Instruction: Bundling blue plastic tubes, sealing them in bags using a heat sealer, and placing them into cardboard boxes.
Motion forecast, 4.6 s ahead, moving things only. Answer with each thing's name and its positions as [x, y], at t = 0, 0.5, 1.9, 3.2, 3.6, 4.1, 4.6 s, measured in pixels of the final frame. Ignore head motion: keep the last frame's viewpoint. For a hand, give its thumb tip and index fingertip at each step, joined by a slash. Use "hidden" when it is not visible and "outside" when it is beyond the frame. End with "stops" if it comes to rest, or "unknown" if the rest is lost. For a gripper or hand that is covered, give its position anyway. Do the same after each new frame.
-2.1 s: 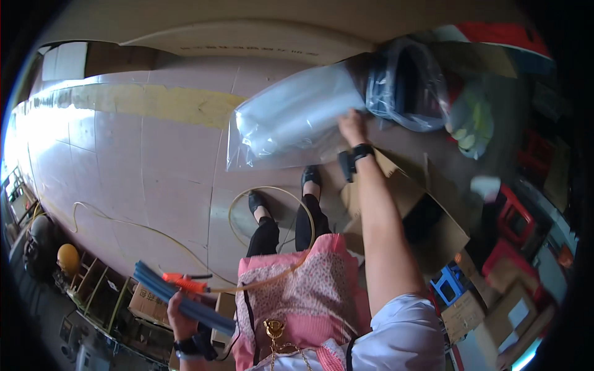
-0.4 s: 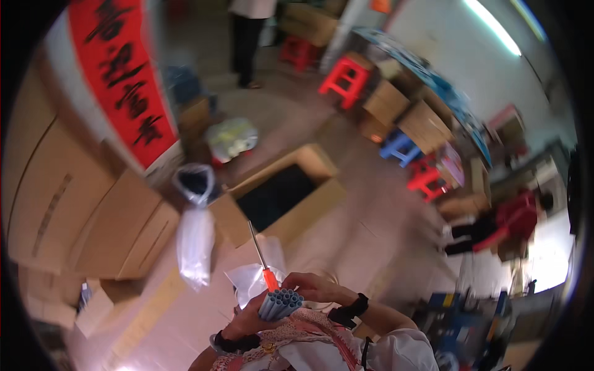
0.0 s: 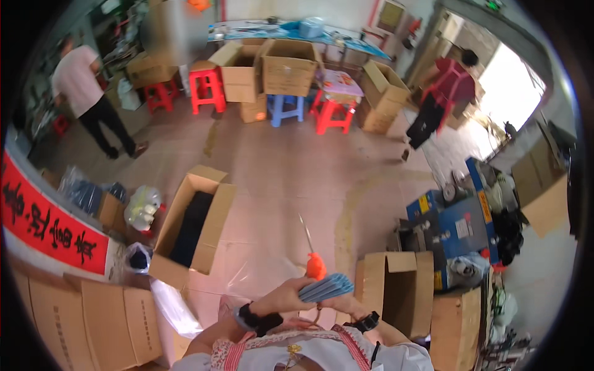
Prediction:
bundle of blue plastic tubes: [326, 288] [343, 252] [330, 92] [365, 54] [374, 41] [386, 44] [386, 38]
orange air blow gun: [316, 266] [386, 243] hidden [397, 79] stops
clear plastic bag: [236, 307] [351, 278] [311, 93] [361, 51] [379, 45] [389, 45] [388, 40]
left hand: [313, 306]/[320, 287] [346, 258]/[354, 244] [332, 99]/[327, 97] [371, 57]/[368, 56] [375, 40]/[372, 41] [387, 41]/[387, 44] [385, 35]/[388, 39]
right hand: [316, 300]/[312, 288] [370, 256]/[372, 251] [388, 232]/[390, 231] [401, 84]/[400, 81] [380, 74]/[376, 77] [378, 61]/[372, 63] [384, 58]/[382, 59]

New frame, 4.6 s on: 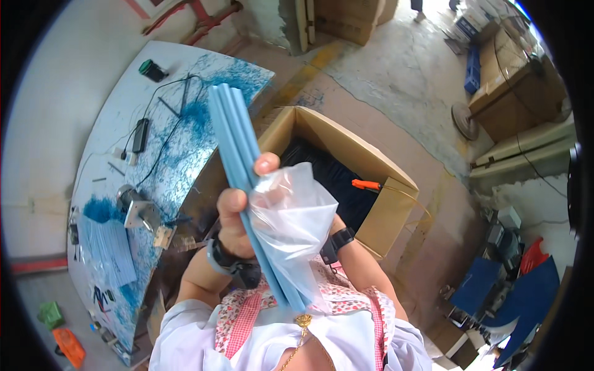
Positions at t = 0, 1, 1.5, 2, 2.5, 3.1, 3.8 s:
bundle of blue plastic tubes: [252, 199] [171, 207] [334, 169] [305, 134] [292, 142] [257, 155] [261, 130]
clear plastic bag: [291, 223] [303, 207] [362, 204] [350, 154] [317, 177] [303, 181] [355, 176]
left hand: [227, 192]/[255, 165] [195, 219]/[187, 200] [349, 189]/[349, 171] [321, 122]/[318, 121] [297, 143]/[305, 128] [258, 135]/[264, 130] [245, 111]/[250, 112]
right hand: [300, 182]/[291, 175] [348, 179]/[347, 181] [371, 180]/[355, 176] [348, 211]/[347, 183] [410, 154]/[399, 134] [359, 251]/[349, 211] [392, 206]/[385, 204]

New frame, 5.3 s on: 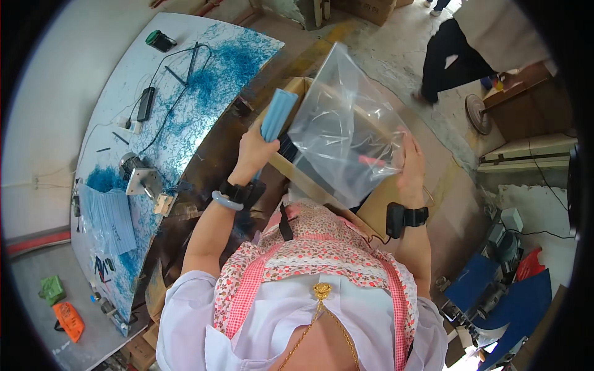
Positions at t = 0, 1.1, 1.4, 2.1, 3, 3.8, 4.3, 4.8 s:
bundle of blue plastic tubes: [273, 125] [287, 112] [294, 114] [351, 149] [333, 162] [332, 160] [331, 162] [324, 163]
clear plastic bag: [345, 130] [297, 144] [294, 150] [317, 137] [305, 151] [315, 149] stops
left hand: [283, 141]/[278, 128] [297, 120]/[297, 102] [303, 120]/[302, 107] [334, 145]/[335, 138] [326, 158]/[324, 149] [336, 160]/[331, 149] [335, 160]/[329, 143] [332, 163]/[326, 145]
right hand: [399, 135]/[391, 132] [313, 200]/[297, 198] [360, 192]/[336, 190] [337, 191]/[341, 160] [328, 203]/[326, 181] [334, 200]/[330, 177] [335, 200]/[328, 183] [333, 205]/[325, 191]

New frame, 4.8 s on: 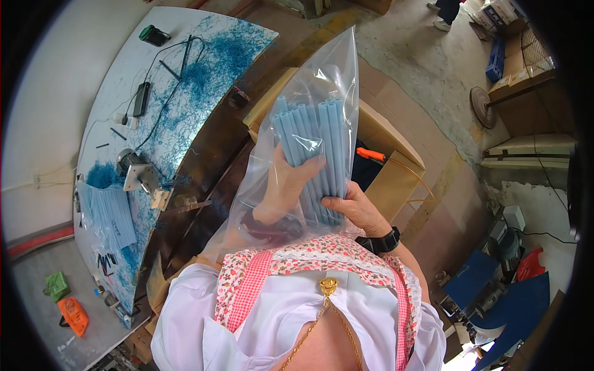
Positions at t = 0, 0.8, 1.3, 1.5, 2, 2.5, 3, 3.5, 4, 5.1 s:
bundle of blue plastic tubes: [314, 160] [308, 163] [309, 154] [315, 139] hidden hidden hidden hidden hidden hidden
clear plastic bag: [302, 148] [296, 155] [293, 149] [298, 146] [327, 142] stops
bundle of blue plastic tubes: hidden hidden hidden hidden hidden hidden hidden [106, 202] [74, 253] [174, 225]
left hand: [321, 161]/[316, 140] [322, 162]/[315, 141] [311, 134]/[317, 128] [304, 109]/[316, 116] [311, 180]/[314, 173] [91, 237]/[91, 233] [107, 216]/[101, 211] [107, 212]/[101, 210] [75, 237]/[73, 239] [168, 216]/[167, 213]
right hand: [323, 202]/[316, 187] [321, 205]/[311, 190] [318, 190]/[315, 175] [343, 180]/[342, 167] [373, 175]/[375, 163] [309, 154]/[306, 145] [223, 184]/[222, 176] [208, 190]/[207, 183] [218, 198]/[216, 190] [186, 224]/[186, 220]

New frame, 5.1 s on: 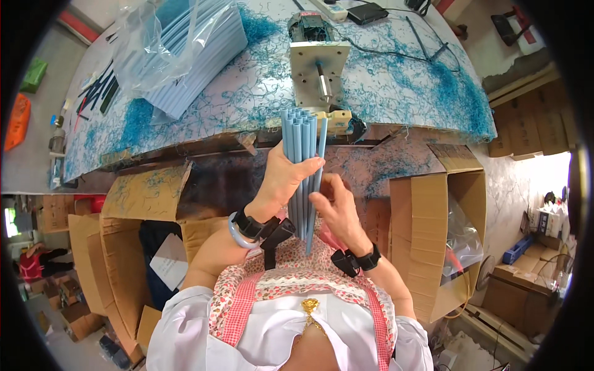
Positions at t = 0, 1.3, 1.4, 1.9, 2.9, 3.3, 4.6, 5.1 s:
bundle of blue plastic tubes: [303, 172] [290, 182] [295, 191] [294, 177] [298, 183] [308, 168] [302, 163] [304, 169]
bundle of blue plastic tubes: hidden [336, 179] [335, 181] [336, 182] [342, 169] [345, 182] [346, 170] [352, 172]
left hand: [323, 159]/[318, 151] [307, 177]/[307, 170] [308, 181]/[309, 174] [313, 176]/[310, 162] [321, 185]/[316, 175] [326, 161]/[324, 152] [325, 156]/[320, 146] [323, 162]/[320, 153]
right hand: [320, 188]/[320, 182] [337, 168]/[323, 171] [336, 168]/[322, 172] [334, 171]/[324, 178] [332, 169]/[326, 164] [330, 189]/[332, 175] [333, 181]/[334, 167] [333, 184]/[334, 168]

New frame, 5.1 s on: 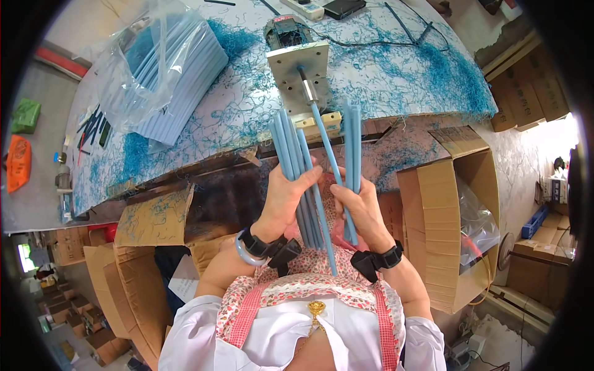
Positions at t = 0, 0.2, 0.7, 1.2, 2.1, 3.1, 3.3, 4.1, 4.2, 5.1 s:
bundle of blue plastic tubes: [300, 179] [303, 162] [298, 200] [302, 171] [314, 164] [311, 168] [312, 158] [311, 182] [311, 176] [309, 181]
bundle of blue plastic tubes: [350, 174] [342, 185] [351, 179] [343, 187] [353, 178] [352, 187] [350, 177] [355, 195] [356, 185] [355, 194]
left hand: [318, 169]/[314, 160] [321, 155]/[320, 149] [315, 194]/[318, 184] [320, 166]/[323, 156] [330, 152]/[333, 151] [327, 155]/[332, 161] [329, 145]/[333, 151] [330, 166]/[333, 162] [330, 160]/[333, 155] [331, 166]/[333, 172]
right hand: [332, 190]/[332, 173] [326, 207]/[327, 186] [333, 195]/[335, 174] [329, 203]/[330, 185] [333, 205]/[333, 183] [333, 219]/[334, 202] [333, 206]/[335, 191] [337, 227]/[335, 207] [337, 220]/[334, 197] [338, 228]/[335, 205]

